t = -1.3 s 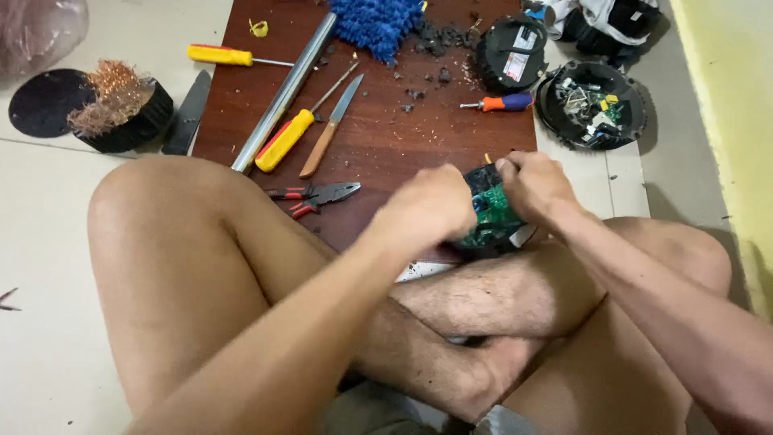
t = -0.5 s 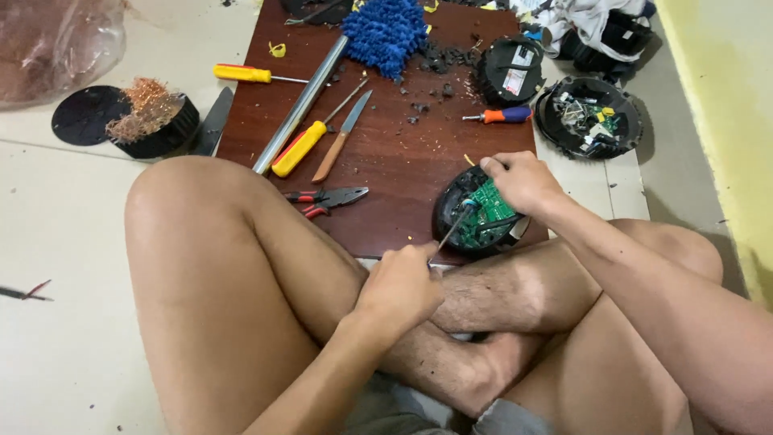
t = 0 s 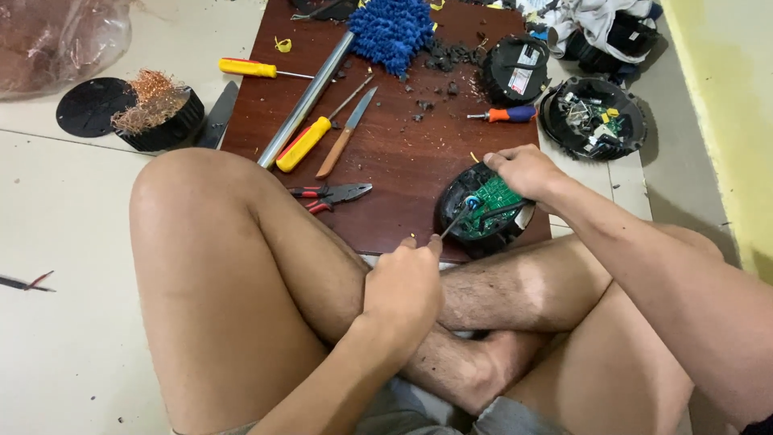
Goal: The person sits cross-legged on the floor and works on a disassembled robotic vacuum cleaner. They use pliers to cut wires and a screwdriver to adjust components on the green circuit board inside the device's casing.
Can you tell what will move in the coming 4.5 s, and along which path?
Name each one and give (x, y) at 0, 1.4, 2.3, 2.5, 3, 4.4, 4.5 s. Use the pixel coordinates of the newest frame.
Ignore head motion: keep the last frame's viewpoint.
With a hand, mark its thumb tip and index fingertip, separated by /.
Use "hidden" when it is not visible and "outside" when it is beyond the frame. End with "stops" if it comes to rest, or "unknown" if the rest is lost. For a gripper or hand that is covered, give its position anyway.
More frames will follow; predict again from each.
round black casing with green circuit board: (483, 209) (500, 214) (503, 211) (501, 207) (502, 211) (495, 212) (497, 216)
screwdriver with purple-blue handle: (440, 238) (445, 234) (458, 242) (459, 235) (457, 232) (449, 236) (455, 232)
left hand: (420, 272)/(436, 242) (427, 258)/(427, 252) (457, 260)/(463, 275) (446, 269)/(445, 240) (451, 253)/(450, 251) (427, 265)/(434, 242) (439, 257)/(442, 242)
right hand: (487, 160)/(488, 165) (498, 168)/(505, 178) (494, 167)/(502, 176) (494, 166)/(497, 172) (497, 166)/(497, 173) (491, 171)/(493, 174) (488, 176)/(491, 181)

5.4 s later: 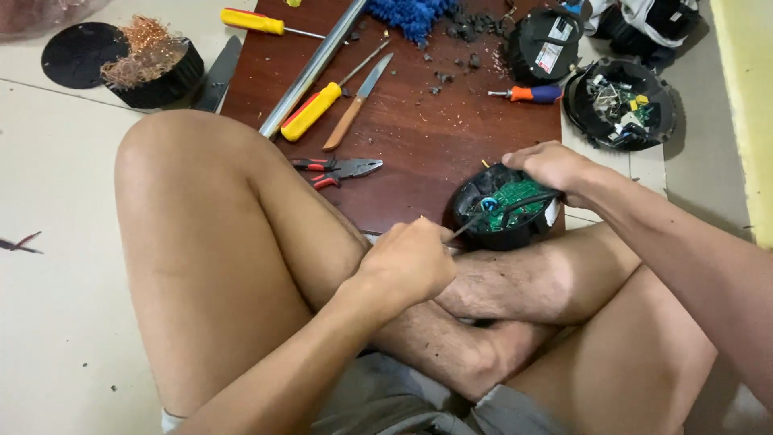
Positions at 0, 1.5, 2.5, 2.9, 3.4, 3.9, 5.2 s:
round black casing with green circuit board: (505, 207) (504, 195) (506, 194) (505, 195) (517, 203) (508, 204) (491, 196)
screwdriver with purple-blue handle: (455, 234) (377, 132) (338, 118) stops
pliers with red and black handles: (331, 170) hidden (341, 168) (345, 170) (438, 175) (448, 189) (451, 216)
left hand: (438, 254)/(448, 255) (358, 159)/(368, 142) (318, 173)/(313, 163) (323, 152)/(326, 165) (425, 171)/(417, 164) (445, 181)/(432, 181) (428, 216)/(414, 210)
right hand: (500, 163)/(501, 169) (523, 148)/(524, 141) (504, 176)/(496, 176) (514, 180)/(498, 178) (524, 175)/(506, 173) (539, 160)/(523, 144) (507, 183)/(514, 155)

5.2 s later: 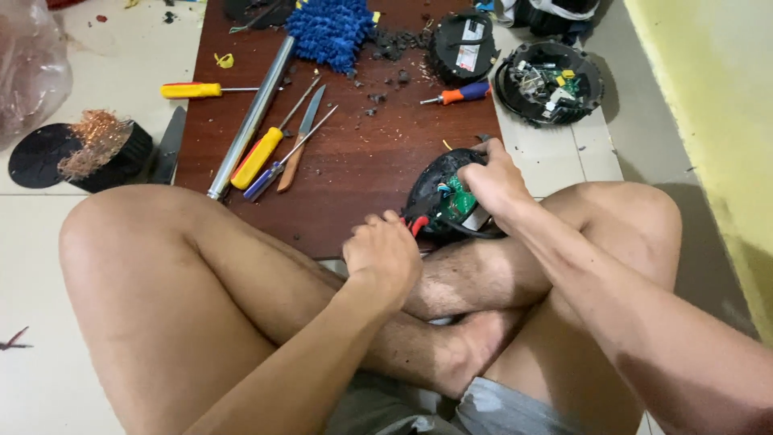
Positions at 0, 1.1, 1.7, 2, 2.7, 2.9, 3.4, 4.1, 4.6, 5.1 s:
pliers with red and black handles: (413, 226) (430, 230) (414, 226) (390, 224) (398, 226) (394, 234) (410, 241) (399, 238) (407, 234) (382, 214)
left hand: (395, 230)/(385, 226) (431, 225)/(450, 231) (407, 267)/(403, 274) (371, 230)/(361, 222) (378, 258)/(374, 252) (394, 249)/(386, 261) (398, 253)/(452, 250) (392, 230)/(397, 241) (386, 219)/(382, 244) (363, 236)/(362, 214)
right hand: (463, 182)/(469, 153) (451, 135)/(464, 141) (449, 145)/(447, 154) (441, 153)/(440, 158) (449, 150)/(452, 156) (458, 148)/(458, 155) (463, 167)/(462, 144) (476, 188)/(455, 153) (465, 185)/(448, 156) (485, 179)/(469, 148)

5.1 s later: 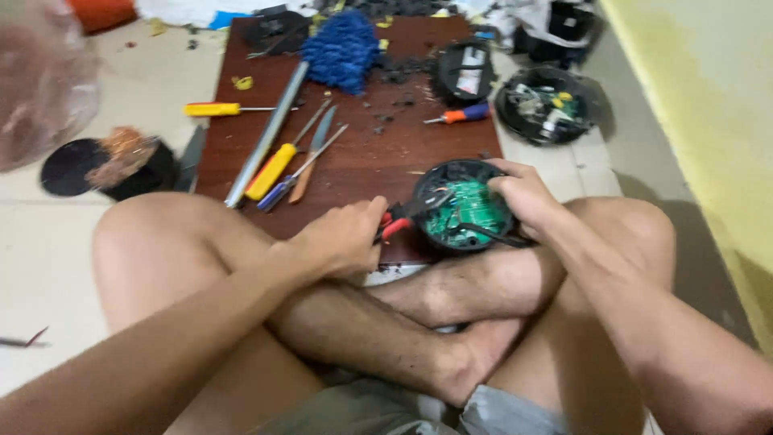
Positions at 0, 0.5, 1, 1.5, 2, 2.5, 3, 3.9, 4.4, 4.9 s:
pliers with red and black handles: (393, 224) (399, 235) (388, 227) (395, 222) (403, 235) (397, 238) (400, 229) (424, 240) (421, 254) (429, 245)
left hand: (373, 244)/(373, 223) (369, 245)/(376, 225) (372, 261)/(368, 248) (377, 241)/(380, 248) (380, 257)/(380, 237) (406, 249)/(401, 262) (392, 241)/(380, 231) (439, 223)/(446, 241) (431, 240)/(440, 258) (439, 277)/(430, 281)
right hand: (492, 192)/(477, 163) (484, 196)/(470, 167) (482, 192)/(464, 168) (480, 194)/(457, 166) (480, 194)/(460, 164) (459, 183)/(449, 164) (464, 153)/(463, 167) (481, 147)/(479, 159) (463, 158)/(464, 168) (474, 151)/(477, 162)

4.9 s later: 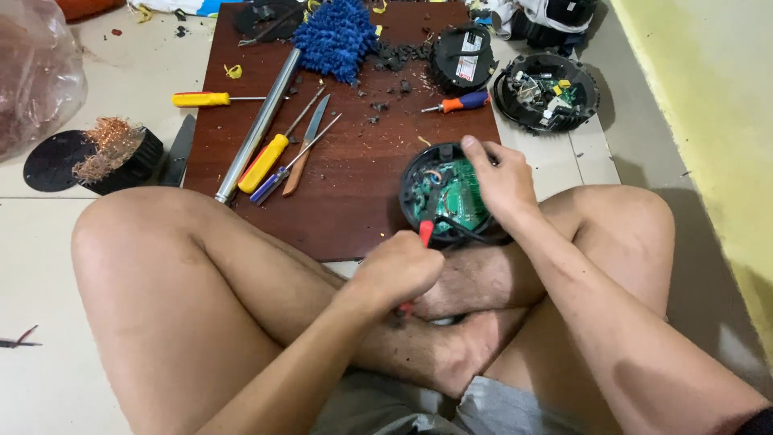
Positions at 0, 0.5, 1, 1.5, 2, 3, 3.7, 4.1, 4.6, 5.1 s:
round black casing with green circuit board: (449, 193) (448, 200) (439, 207) (438, 205) (444, 207) (442, 207) (439, 202) (441, 211) (454, 195) (467, 211)
pliers with red and black handles: (422, 237) (385, 206) (381, 213) (373, 222) (378, 222) (392, 221) (376, 215) (380, 227) (396, 218) (407, 220)
left hand: (432, 269)/(423, 273) (373, 232)/(357, 223) (362, 239)/(354, 247) (381, 232)/(381, 247) (383, 230)/(386, 246) (392, 246)/(379, 243) (385, 241)/(383, 248) (394, 239)/(385, 248) (393, 222)/(383, 217) (385, 226)/(394, 209)
right hand: (467, 141)/(469, 151) (458, 150)/(460, 164) (423, 208)/(432, 182) (446, 192)/(432, 188) (457, 185)/(452, 157) (448, 149)/(440, 166) (426, 142)/(436, 150) (407, 163)/(419, 173) (429, 149)/(439, 155) (447, 161)/(463, 170)

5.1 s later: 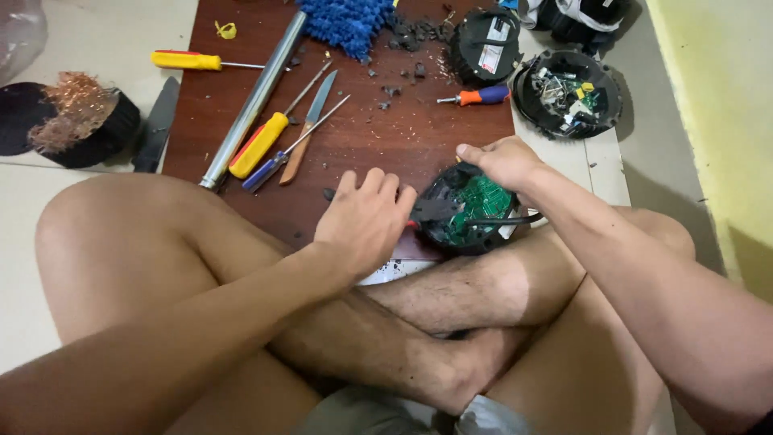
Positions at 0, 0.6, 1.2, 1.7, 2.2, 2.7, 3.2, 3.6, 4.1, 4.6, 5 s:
round black casing with green circuit board: (466, 208) (456, 204) (456, 202) (458, 203) (461, 206) (459, 210) (444, 214) (437, 210) stops
pliers with red and black handles: (408, 214) (374, 207) (385, 210) (402, 211) (397, 231) (393, 230) (381, 250) (416, 260) (402, 258) (370, 206) (362, 207)
left hand: (385, 218)/(395, 200) (358, 225)/(355, 211) (372, 226)/(368, 196) (394, 221)/(387, 199) (416, 244)/(406, 240) (404, 238)/(403, 248) (408, 255)/(400, 263) (439, 235)/(440, 254) (428, 253)/(420, 269) (352, 197)/(356, 190) (344, 208)/(343, 196)
right hand: (452, 153)/(465, 164) (450, 204)/(451, 193) (452, 189)/(453, 188) (454, 188)/(456, 187) (454, 189)/(449, 193) (472, 164)/(476, 152) (435, 164)/(424, 165) (425, 162)/(417, 161) (434, 166)/(426, 164) (429, 168)/(421, 167) (424, 167)/(418, 165)

